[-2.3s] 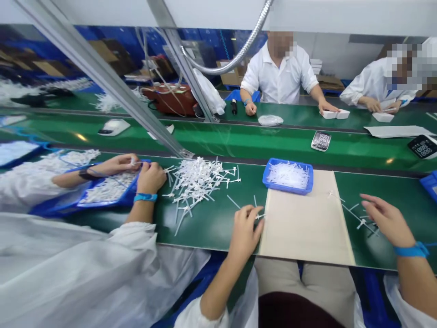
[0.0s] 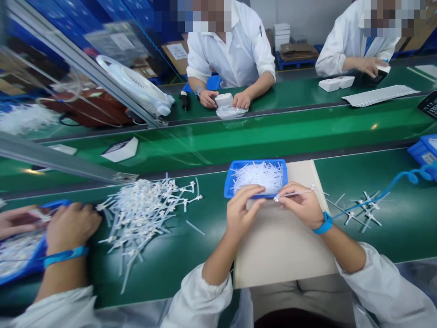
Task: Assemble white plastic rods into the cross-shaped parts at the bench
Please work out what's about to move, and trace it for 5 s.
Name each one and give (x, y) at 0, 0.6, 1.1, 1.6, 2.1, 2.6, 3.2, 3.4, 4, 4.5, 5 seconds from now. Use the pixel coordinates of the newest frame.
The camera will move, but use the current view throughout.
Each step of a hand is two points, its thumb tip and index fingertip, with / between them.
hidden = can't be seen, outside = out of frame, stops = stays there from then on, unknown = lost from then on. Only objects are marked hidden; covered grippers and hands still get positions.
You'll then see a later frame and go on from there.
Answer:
thin white plastic rod: hidden hidden (245, 181) (273, 196) (275, 197) (274, 197) (273, 200) stops
left hand: (264, 198)/(265, 191) (251, 185)/(250, 177) (244, 183)/(247, 182) (267, 199)/(269, 200) (272, 203)/(282, 195) (273, 202)/(278, 198) (272, 201)/(274, 201) stops

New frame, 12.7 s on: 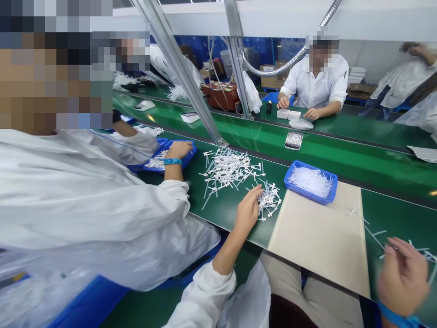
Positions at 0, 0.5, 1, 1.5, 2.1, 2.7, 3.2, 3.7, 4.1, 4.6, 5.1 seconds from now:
white cross-shaped part with rods: hidden hidden hidden (266, 173) (262, 168) (315, 203) (332, 196) (330, 198) (330, 199) (335, 203) (334, 202)
left hand: (255, 198)/(264, 190) (268, 184)/(277, 182) (271, 185)/(275, 185) (264, 174)/(268, 173) (262, 169)/(261, 166) (316, 206)/(311, 204) (330, 197)/(325, 192) (330, 200)/(323, 199) (331, 201)/(322, 203) (332, 205)/(325, 206) (310, 182)/(312, 179)
right hand: (377, 244)/(378, 236) (317, 215)/(312, 213) (320, 215)/(313, 212) (321, 215)/(313, 213) (321, 215)/(312, 212) (318, 217)/(315, 196) (343, 200)/(332, 189) (341, 202)/(332, 190) (335, 203)/(329, 194) (338, 201)/(333, 201) (339, 199)/(332, 202)

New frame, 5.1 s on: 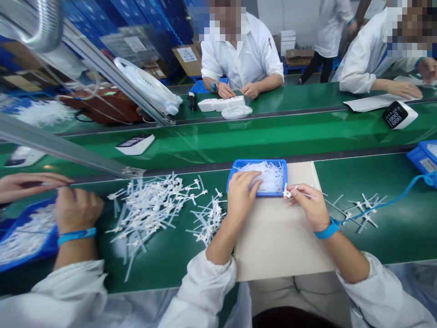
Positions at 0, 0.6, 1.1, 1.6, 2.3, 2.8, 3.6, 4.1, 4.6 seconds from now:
thin white plastic rod: hidden hidden hidden (254, 175) (279, 192) stops
left hand: (260, 179)/(262, 174) (267, 182)/(273, 174) (269, 181)/(273, 179) (256, 177)/(260, 177) (273, 194)/(279, 195) (281, 197)/(287, 193) (281, 196)/(285, 196) stops

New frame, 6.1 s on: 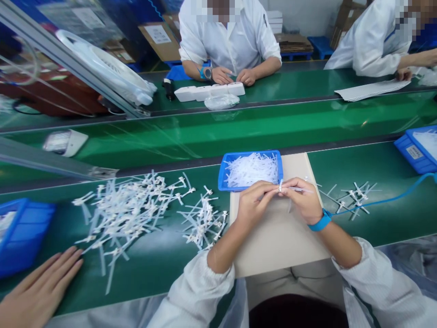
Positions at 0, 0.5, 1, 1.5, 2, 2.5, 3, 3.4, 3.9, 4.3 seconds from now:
white cross-shaped part with rods: (281, 188) (282, 188) (282, 188) (281, 189) (280, 188) (282, 187) (335, 178) hidden hidden hidden
small white cross-shaped part: (307, 178) (307, 178) (307, 178) (307, 178) (307, 178) (307, 178) (307, 178) (307, 178) (300, 183) (291, 194)
thin white plastic rod: (274, 190) (274, 190) (275, 190) (272, 190) (272, 189) (276, 187) (323, 179) hidden hidden hidden
left hand: (277, 190)/(281, 191) (277, 189)/(279, 191) (278, 189)/(280, 191) (278, 190)/(278, 191) (276, 189)/(278, 191) (279, 189)/(282, 190) (268, 182)/(269, 174) (270, 185)/(275, 184) (278, 192)/(283, 184) (289, 201)/(292, 193)
right hand: (280, 189)/(281, 190) (281, 189)/(282, 189) (281, 190)/(282, 191) (281, 192)/(281, 189) (280, 189)/(280, 188) (280, 189)/(281, 188) (336, 181)/(335, 178) (377, 179)/(385, 170) (302, 159)/(285, 166) (286, 174)/(272, 177)

